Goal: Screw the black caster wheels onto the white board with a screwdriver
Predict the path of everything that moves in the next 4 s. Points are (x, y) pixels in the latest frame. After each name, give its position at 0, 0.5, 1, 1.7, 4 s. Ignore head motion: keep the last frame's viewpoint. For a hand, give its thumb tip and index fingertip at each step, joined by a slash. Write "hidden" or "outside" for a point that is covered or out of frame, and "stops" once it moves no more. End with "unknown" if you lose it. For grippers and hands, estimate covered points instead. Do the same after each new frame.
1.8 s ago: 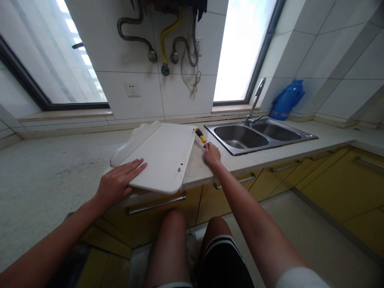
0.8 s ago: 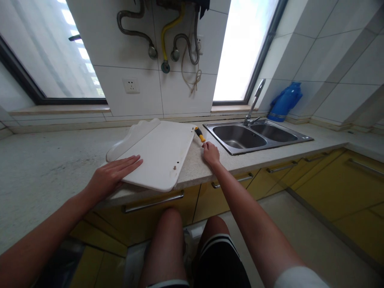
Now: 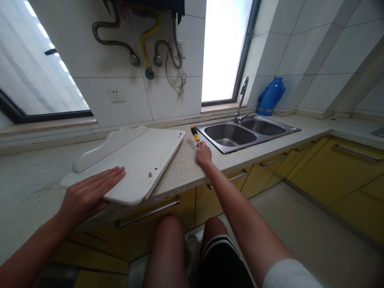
white board: (132, 162) (136, 170) (155, 174) (175, 166) (227, 152)
yellow and black screwdriver: hidden (208, 130) (255, 238) (197, 231) outside
left hand: (111, 189)/(124, 174) (120, 199)/(143, 187) (162, 205)/(173, 192) (192, 201)/(195, 187) (117, 131)/(130, 129)

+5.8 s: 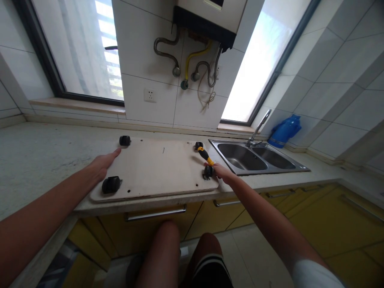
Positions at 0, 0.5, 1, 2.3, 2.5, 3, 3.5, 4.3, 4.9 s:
yellow and black screwdriver: (206, 157) (208, 154) (235, 142) (133, 138) (135, 138) (132, 142) (133, 144) (136, 145) (137, 145)
black caster wheel: (111, 185) (120, 183) (127, 179) (123, 180) (122, 181) (120, 181) stops
left hand: (122, 150)/(119, 158) (128, 148)/(123, 153) (122, 153)/(117, 150) (126, 180)/(126, 170) stops
right hand: (203, 164)/(204, 166) (205, 161)/(206, 162) (228, 140)/(227, 144) (120, 132)/(127, 121) (122, 132)/(126, 121) (124, 131)/(123, 133) (115, 137)/(123, 138) (126, 130)/(126, 137) (129, 132)/(126, 131)

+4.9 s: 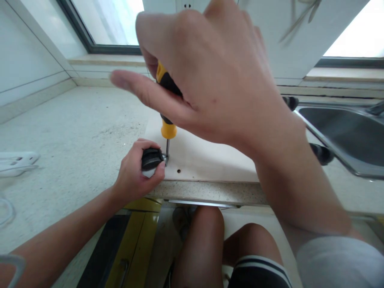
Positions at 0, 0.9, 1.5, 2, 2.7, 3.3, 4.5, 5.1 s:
yellow and black screwdriver: (169, 108) (166, 107) (172, 94) (156, 110) (157, 119) (137, 114) (152, 113) (141, 116)
black caster wheel: (152, 159) (149, 159) (149, 158) (149, 160) (153, 160) (152, 154) (156, 153) (158, 152)
left hand: (161, 161)/(158, 149) (159, 161)/(155, 148) (156, 163)/(153, 147) (155, 163)/(152, 155) (154, 163)/(151, 154) (155, 162)/(155, 147) (152, 160)/(154, 142) unknown
right hand: (132, 51)/(141, 69) (138, 65)/(130, 74) unknown

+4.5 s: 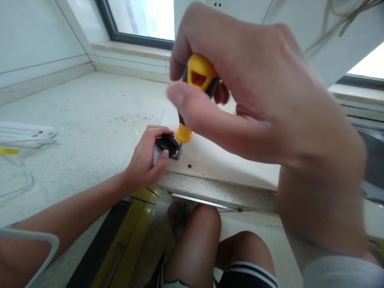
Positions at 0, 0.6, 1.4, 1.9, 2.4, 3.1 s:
yellow and black screwdriver: (192, 104) (189, 105) (183, 104) (193, 112) (182, 103) (191, 104)
right hand: (175, 86)/(177, 83) (176, 85)/(172, 92) unknown

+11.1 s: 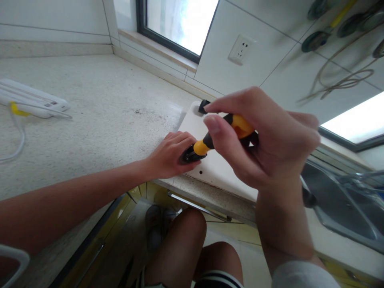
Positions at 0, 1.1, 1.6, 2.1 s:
yellow and black screwdriver: (219, 134) (223, 137) (225, 132) (228, 137)
right hand: (215, 125)/(209, 111) (200, 137)/(224, 133) (227, 136)/(207, 106) (197, 143)/(193, 108)

